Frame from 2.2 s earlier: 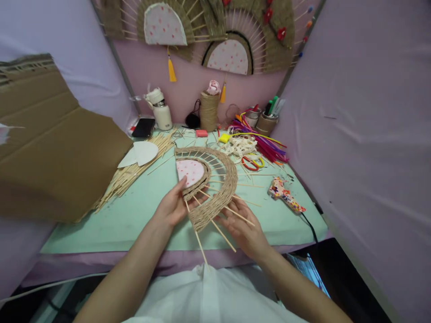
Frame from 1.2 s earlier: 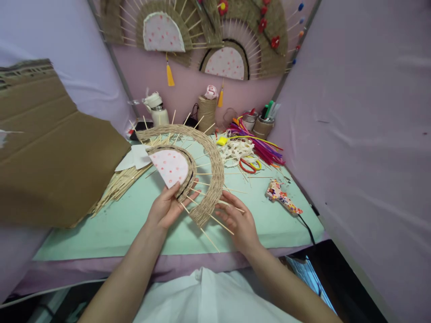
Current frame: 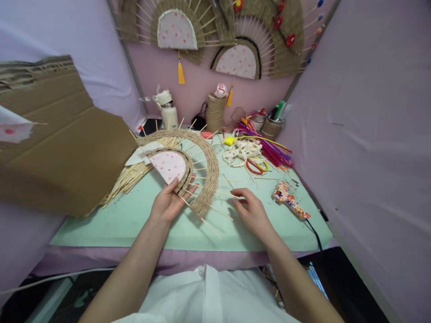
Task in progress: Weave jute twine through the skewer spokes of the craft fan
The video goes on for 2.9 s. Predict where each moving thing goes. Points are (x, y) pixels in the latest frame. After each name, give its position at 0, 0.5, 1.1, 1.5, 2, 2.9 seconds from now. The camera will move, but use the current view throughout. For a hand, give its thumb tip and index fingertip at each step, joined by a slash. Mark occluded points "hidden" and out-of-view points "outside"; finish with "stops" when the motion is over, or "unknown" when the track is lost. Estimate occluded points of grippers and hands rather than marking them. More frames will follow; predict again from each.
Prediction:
woven jute fan with skewer spokes: (183, 168) (185, 170) (185, 167) (182, 169) (188, 172) (186, 180)
left hand: (178, 179)/(181, 169) (175, 179)/(182, 170) (171, 178)/(183, 170) (171, 178)/(182, 171) (179, 181)/(185, 175) (167, 179)/(159, 172)

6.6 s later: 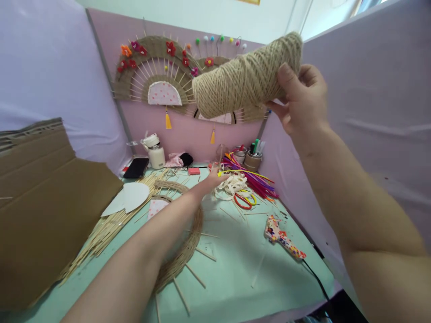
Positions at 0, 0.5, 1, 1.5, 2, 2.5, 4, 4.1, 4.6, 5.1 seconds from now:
jute twine spool: (246, 79) (247, 119) (219, 150) (202, 153) stops
loose length of jute twine: hidden (192, 125) (140, 139) (146, 122) (146, 153) (205, 184) (140, 112) (141, 113) (198, 144) (193, 137)
bundle of cream cord: (232, 185) (232, 185) (232, 185) (232, 185) (232, 185) (223, 189) hidden hidden (242, 192) (242, 192)
left hand: (229, 172)/(225, 168) (171, 125)/(169, 130) (82, 51)/(112, 59) (124, 90)/(130, 95) (130, 100)/(132, 103) (207, 174)/(202, 175) (100, 81)/(105, 86) (98, 82)/(104, 86) (176, 155)/(172, 156) (179, 142)/(177, 140)
right hand: (283, 71)/(284, 77) (270, 115)/(275, 120) (227, 143)/(233, 142) (201, 146)/(205, 139) (207, 152)/(203, 143) (232, 193)/(224, 185) (203, 168)/(201, 156) (201, 167)/(198, 157) (222, 102)/(223, 110) (198, 134)/(202, 135)

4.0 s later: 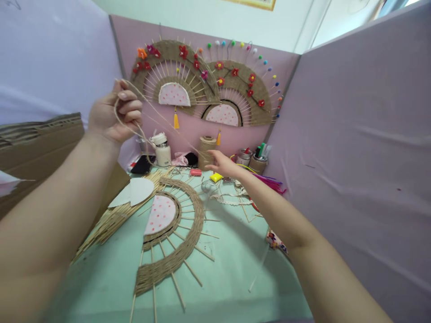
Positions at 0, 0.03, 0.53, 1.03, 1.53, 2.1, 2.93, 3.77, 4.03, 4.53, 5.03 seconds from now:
loose length of jute twine: (152, 109) (152, 110) (204, 143) (199, 136) (197, 175) (197, 187) (201, 196) (201, 198) (201, 198) (218, 188) (238, 166)
left hand: (117, 79)/(122, 83) (116, 80)/(121, 83) (182, 153)/(178, 154) (186, 140)/(184, 138) (195, 171)/(193, 176) (188, 189)/(185, 194) (190, 201)/(188, 199) (187, 197)/(188, 201) (179, 190)/(178, 196) (177, 190)/(182, 191) (188, 201)/(191, 201)
right hand: (207, 167)/(206, 155) (205, 166)/(203, 156) (230, 103)/(230, 111) (205, 133)/(209, 134) (195, 180)/(197, 170) (202, 184)/(206, 187) (207, 194)/(206, 196) (213, 195)/(214, 196) (225, 190)/(226, 194) (263, 172)/(266, 175) (290, 116)/(298, 107)

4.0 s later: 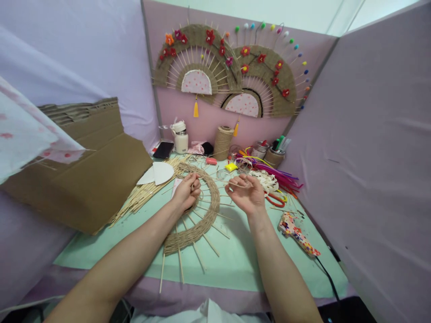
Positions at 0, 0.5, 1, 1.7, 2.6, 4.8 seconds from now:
woven jute fan with skewer spokes: (195, 206) (195, 206) (195, 206) (195, 206) (195, 206) (171, 176)
loose length of jute twine: (219, 182) (235, 174) (258, 152) (246, 153) (230, 195) (230, 178)
left hand: (200, 172)/(199, 177) (199, 171)/(203, 174) (211, 181)/(214, 181) (233, 153)/(227, 159) (224, 174)/(221, 176) (157, 179)/(166, 174)
right hand: (245, 175)/(246, 179) (285, 160)/(287, 163) (323, 102)/(335, 92) (258, 146)/(256, 142) (219, 180)/(218, 177) (226, 175)/(230, 167)

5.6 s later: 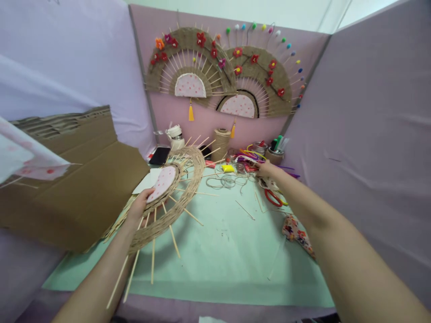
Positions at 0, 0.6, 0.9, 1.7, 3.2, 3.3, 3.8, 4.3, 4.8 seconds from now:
woven jute fan with skewer spokes: (172, 187) (180, 189) (181, 189) (198, 184) (186, 183) (187, 182) (189, 185) (194, 187) (200, 190)
loose length of jute twine: (227, 181) (227, 181) (227, 181) (227, 181) (241, 198) (243, 198) (237, 200) (242, 198) (245, 200)
left hand: (156, 191)/(165, 187) (163, 191)/(165, 179) (164, 190)/(166, 182) (184, 187)/(181, 173) (199, 205)/(207, 194) (199, 205)/(208, 194) (202, 208)/(212, 199) (204, 211)/(216, 204) (206, 215)/(219, 209)
right hand: (255, 174)/(257, 168) (239, 177)/(239, 178) (223, 202)/(221, 198) (226, 199)/(223, 207) (237, 214)/(236, 212) (234, 218)/(233, 214) (229, 218)/(231, 221) (228, 220)/(228, 224) (224, 222)/(224, 225)

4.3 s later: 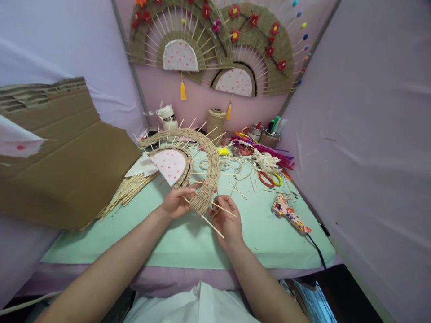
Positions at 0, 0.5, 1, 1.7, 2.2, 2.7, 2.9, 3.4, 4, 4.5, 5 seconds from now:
floral hot glue gun: (288, 213) (288, 213) (288, 213) (288, 213) (288, 208) (291, 208) (259, 207) (244, 204) (242, 204) (242, 204) hidden
left hand: (196, 190)/(208, 184) (198, 194)/(211, 188) (199, 194)/(210, 187) (195, 189)/(204, 183) (192, 186)/(198, 181) (196, 188)/(202, 183) (200, 191)/(205, 185) (205, 195)/(211, 186) stops
right hand: (219, 198)/(219, 202) (214, 199)/(216, 203) (209, 202)/(208, 202) (229, 213)/(227, 202) (285, 214)/(287, 206) (287, 226)/(280, 225) (259, 219)/(257, 224) (244, 214)/(249, 226) (241, 213)/(247, 229) (240, 213)/(246, 229) unknown

